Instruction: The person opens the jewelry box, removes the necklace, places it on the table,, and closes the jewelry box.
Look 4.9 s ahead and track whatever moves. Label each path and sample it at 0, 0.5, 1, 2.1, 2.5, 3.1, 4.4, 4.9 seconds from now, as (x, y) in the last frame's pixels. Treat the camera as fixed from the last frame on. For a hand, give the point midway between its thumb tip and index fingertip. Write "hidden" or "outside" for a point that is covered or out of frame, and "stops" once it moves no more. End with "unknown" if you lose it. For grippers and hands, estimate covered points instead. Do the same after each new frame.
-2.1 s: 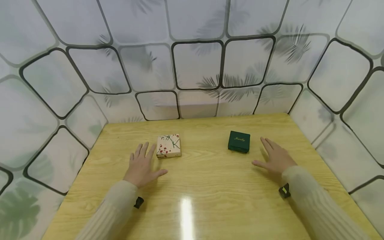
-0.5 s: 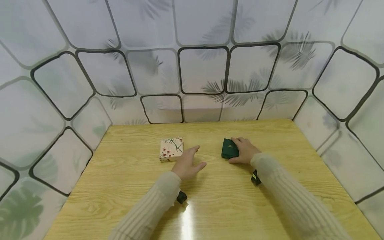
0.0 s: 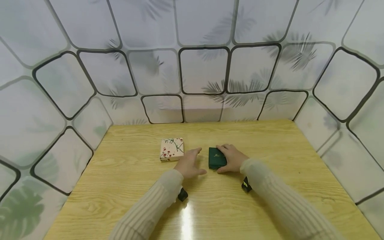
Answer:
green jewelry box lid with gold lettering: (218, 157) (209, 163) stops
left hand: (204, 159) (204, 163) (202, 166) (200, 165) (201, 164) (201, 166) (201, 168) (202, 169)
right hand: (216, 158) (207, 164) (202, 167) (200, 165) (200, 166) (202, 167) stops

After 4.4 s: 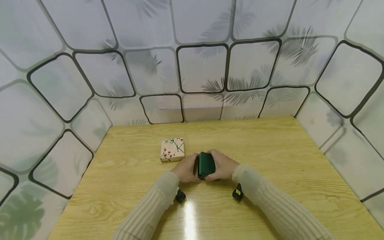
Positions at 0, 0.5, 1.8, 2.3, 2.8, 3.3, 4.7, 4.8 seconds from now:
green jewelry box lid with gold lettering: (208, 164) (208, 166) (218, 162) (225, 156) (249, 146) (260, 144) (263, 146) (263, 146)
right hand: (204, 165) (205, 165) (220, 163) (229, 158) (251, 148) (263, 145) (246, 141) (241, 141)

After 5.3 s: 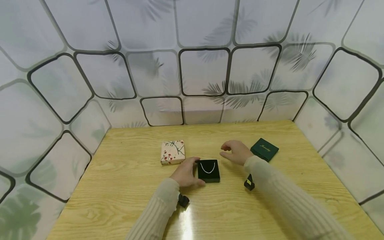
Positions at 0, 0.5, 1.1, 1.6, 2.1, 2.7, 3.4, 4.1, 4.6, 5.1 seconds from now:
right hand: (220, 151) (209, 160) (206, 164) (205, 167) (206, 169) (207, 171) (209, 172) stops

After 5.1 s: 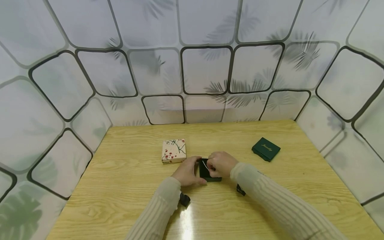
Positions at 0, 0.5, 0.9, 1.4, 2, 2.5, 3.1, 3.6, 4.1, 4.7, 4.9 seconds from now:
thin silver chain necklace: (207, 167) (207, 165) (207, 165) (208, 168) (209, 169) (209, 169) (204, 164) (204, 164) (205, 163) (206, 159) (211, 165)
right hand: (212, 169) (212, 168) (212, 168) (208, 164) (208, 158) (208, 157) (206, 166) (207, 166) (208, 167) (210, 161) (209, 159)

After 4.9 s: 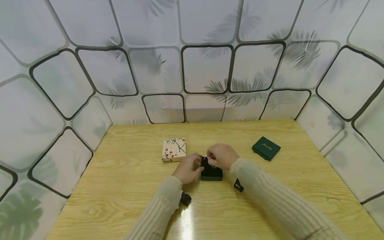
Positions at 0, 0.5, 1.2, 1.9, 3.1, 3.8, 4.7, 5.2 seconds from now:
thin silver chain necklace: (211, 164) (211, 162) (213, 158) (208, 149) (210, 151) (211, 148) (221, 146) (221, 146)
right hand: (209, 158) (206, 155) (209, 149) (205, 144) (208, 146) (210, 144) (225, 141) (227, 137)

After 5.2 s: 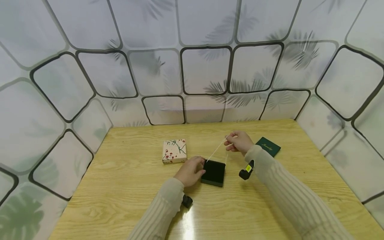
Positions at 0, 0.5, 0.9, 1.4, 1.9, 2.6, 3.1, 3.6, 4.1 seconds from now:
thin silver chain necklace: (221, 147) (220, 148) (212, 146) (207, 143) (204, 139) (206, 134) (213, 129) (229, 138) (240, 148)
right hand: (227, 138) (222, 137) (213, 133) (207, 129) (203, 124) (208, 113) (215, 111) (231, 120) (245, 127)

